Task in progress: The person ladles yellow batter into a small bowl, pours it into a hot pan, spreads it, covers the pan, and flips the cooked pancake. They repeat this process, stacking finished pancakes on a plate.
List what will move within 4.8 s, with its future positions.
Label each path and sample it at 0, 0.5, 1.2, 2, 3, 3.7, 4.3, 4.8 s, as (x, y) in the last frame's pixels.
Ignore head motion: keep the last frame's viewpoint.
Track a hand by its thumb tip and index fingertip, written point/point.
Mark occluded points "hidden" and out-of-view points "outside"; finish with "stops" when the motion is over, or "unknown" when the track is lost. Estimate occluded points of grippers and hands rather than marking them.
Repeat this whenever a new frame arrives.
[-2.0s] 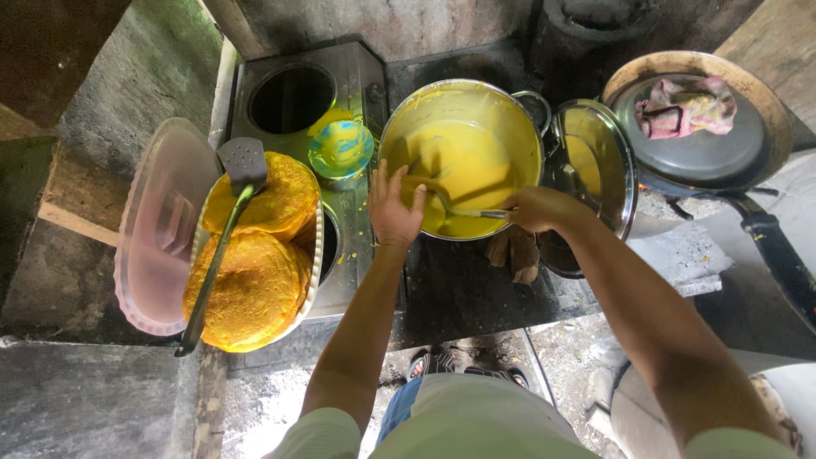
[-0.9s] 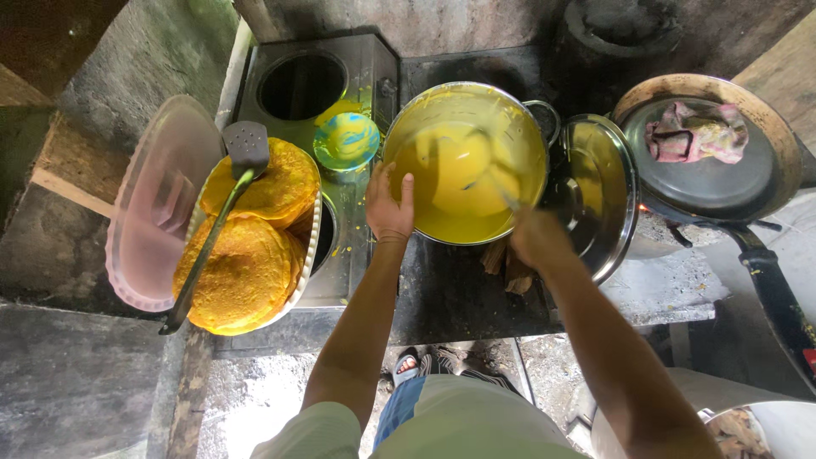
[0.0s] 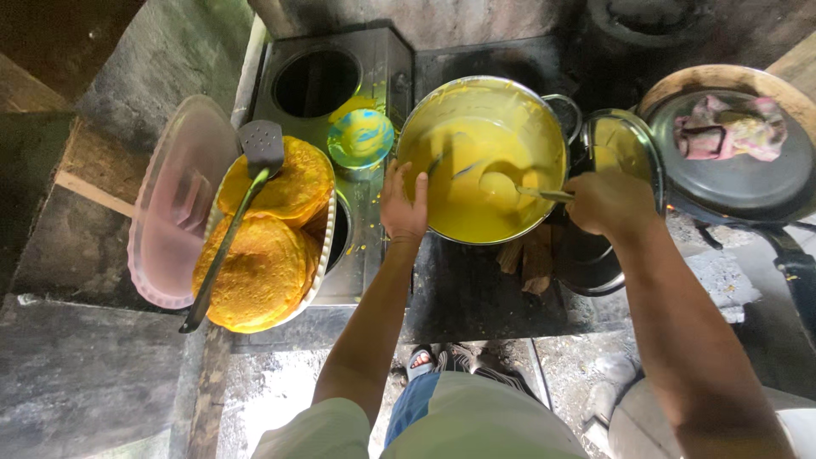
metal ladle: (528, 191) (480, 210) (473, 204) (510, 246) (474, 218) stops
dull aluminium pan lid: (728, 150) (728, 150) (729, 160) outside (391, 271) (388, 248) stops
pink stained cloth: (729, 129) (729, 129) (758, 133) outside (381, 259) (381, 239) (382, 247) (382, 247)
left hand: (421, 177)/(407, 166) (454, 162)/(430, 140) (728, 140)/(730, 125) outside (382, 283)/(361, 263) (378, 263)/(361, 237) (268, 242)/(255, 223) (220, 248)/(209, 245)
right hand: (569, 201)/(565, 205) (522, 252)/(507, 230) (538, 281)/(538, 266) (549, 282)/(538, 254) (536, 278)/(529, 243) (536, 269)/(529, 238) (536, 265)/(535, 228) (533, 265)/(532, 229)

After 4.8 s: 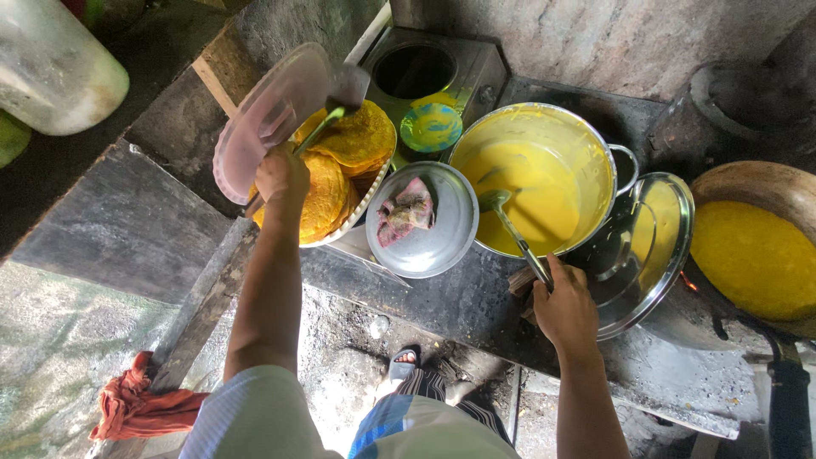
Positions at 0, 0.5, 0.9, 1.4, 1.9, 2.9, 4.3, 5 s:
metal ladle: (511, 231) (532, 242) stops
slotted metal spatula: (310, 136) (422, 112) (516, 190) outside outside outside outside outside
left hand: (297, 157)/(290, 151) (420, 176)/(423, 174) (543, 249)/(545, 233) (785, 315)/(796, 252) (798, 378)/outside (783, 372)/(793, 306) (762, 308)/(766, 239) (766, 302)/(768, 219)
right hand: (539, 284)/(554, 254) (543, 267)/(558, 239) (537, 288)/(553, 251) outside outside outside outside outside

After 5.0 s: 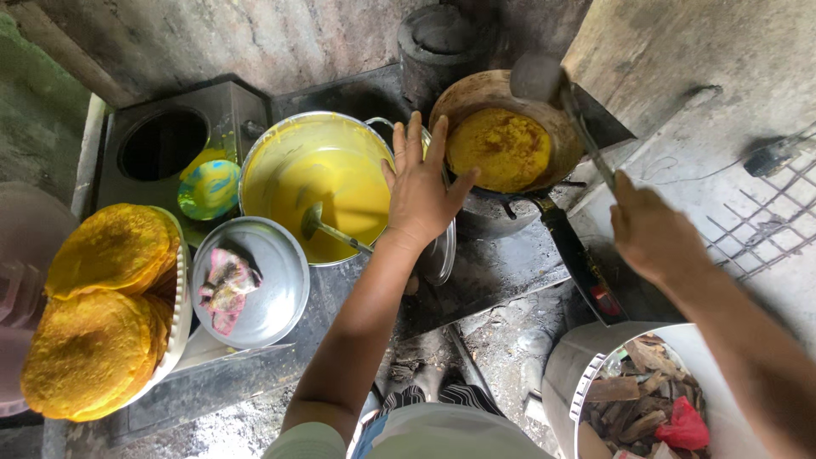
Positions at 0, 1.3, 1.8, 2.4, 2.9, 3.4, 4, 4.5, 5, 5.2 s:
metal ladle: (338, 235) (338, 235) (338, 235) (338, 235) (338, 235) (331, 229) (333, 227) (325, 211) (329, 206) (341, 218)
pink stained cloth: (228, 288) (228, 288) (228, 288) (227, 265) (223, 260) (235, 265) (238, 270) stops
slotted metal spatula: (584, 134) (297, 184) (129, 274) (104, 284) (98, 294) stops
left hand: (478, 175)/(440, 120) (335, 202)/(305, 175) (286, 227)/(270, 203) (232, 265)/(207, 247) (228, 276)/(228, 270) (242, 274)/(232, 266) (244, 276)/(236, 269) (243, 277)/(234, 270) (240, 281)/(222, 261) (246, 284)/(226, 263)
right hand: (610, 209)/(616, 174) (352, 228)/(325, 212) (115, 334)/(117, 294) (68, 372)/(69, 325) (202, 274)/(195, 238) (381, 253)/(371, 236) (370, 241)/(368, 229) (355, 226)/(357, 215) (379, 242)/(360, 221) (380, 257)/(361, 233)

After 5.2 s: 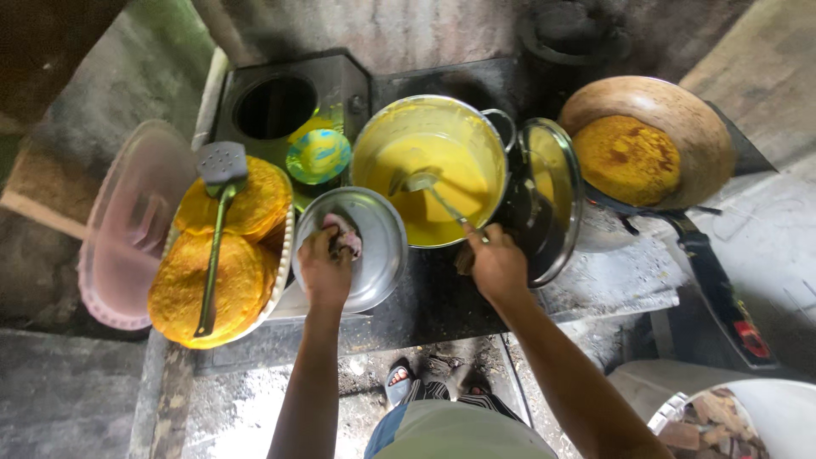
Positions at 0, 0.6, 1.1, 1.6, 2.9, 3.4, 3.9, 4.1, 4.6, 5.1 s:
metal ladle: (445, 205) (440, 213) (438, 213) (438, 209) (429, 170) (455, 184) (445, 202) (441, 212) (439, 230) (442, 241)
pink stained cloth: (343, 236) (348, 230) (347, 237) (343, 236) (336, 235) (338, 234) (342, 232) (345, 231) (320, 257) (334, 239)
left hand: (345, 251)/(332, 227) (363, 234)/(342, 212) (335, 234)/(336, 226) (337, 236)/(338, 229) (333, 235)/(336, 229) (332, 236)/(336, 229) (334, 233)/(336, 224) (337, 228)/(339, 218) (365, 199)/(360, 187) (336, 262)/(319, 244)
right hand: (479, 251)/(465, 224) (476, 267)/(469, 236) (469, 264)/(468, 235) (466, 246)/(467, 225) (446, 196)/(446, 199) (500, 173)/(487, 172) (488, 248)/(475, 217) (485, 264)/(471, 230) (471, 272)/(474, 239) (474, 267)/(472, 244)

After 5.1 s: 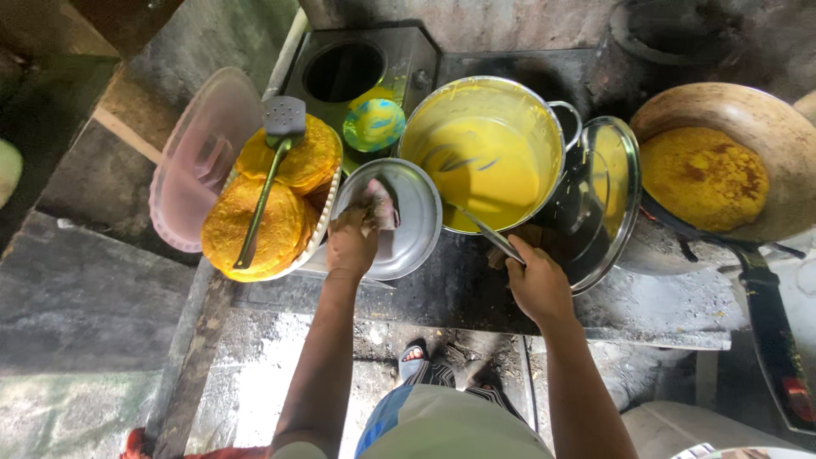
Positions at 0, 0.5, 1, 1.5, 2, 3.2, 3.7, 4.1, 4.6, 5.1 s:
metal ladle: (482, 228) (479, 207) (497, 240) (468, 198) (459, 214) (504, 201) (472, 167) (480, 188) (468, 187) (466, 184)
dull aluminium pan lid: (386, 218) (393, 213) (773, 92) (733, 175) (719, 166) stops
pink stained cloth: (376, 207) (388, 198) (779, 54) (762, 148) (717, 145) stops
left hand: (374, 229)/(362, 209) (394, 212)/(375, 198) (737, 85)/(742, 39) (738, 150)/(736, 144) (701, 144)/(724, 91) (405, 182)/(389, 160) (406, 180)/(379, 157) (406, 162)/(392, 158) (401, 152)/(391, 146) (400, 146)/(389, 140)
right hand: (510, 261)/(513, 237) (520, 255)/(518, 242) (512, 260)/(510, 245) (501, 270)/(507, 252) (496, 247)/(502, 231) (553, 188)/(557, 190) (511, 197)/(511, 189) (499, 236)/(500, 231) (486, 231)/(482, 234) (485, 230)/(482, 229)

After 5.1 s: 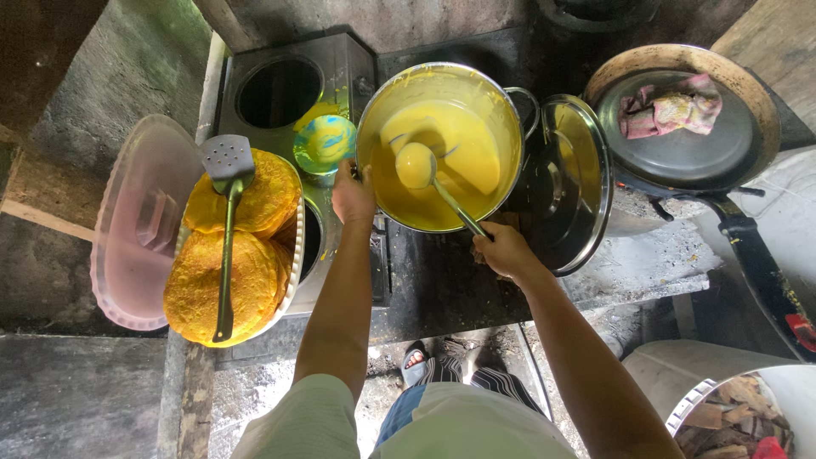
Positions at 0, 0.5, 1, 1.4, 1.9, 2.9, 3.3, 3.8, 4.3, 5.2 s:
metal ladle: (442, 191) (443, 187) (448, 207) (445, 209) (453, 208) stops
small piece of wood: (479, 252) (479, 252) (479, 252) (479, 252) (479, 252) (470, 247) (454, 243) stops
right hand: (476, 238)/(472, 237) (474, 237)/(470, 236) (482, 236)/(484, 223) (479, 237)/(480, 222) (537, 240)/(523, 250) (471, 272)/(475, 248) (447, 257)/(443, 237) (473, 266)/(471, 248) (483, 270)/(479, 258) (493, 220)/(488, 208)

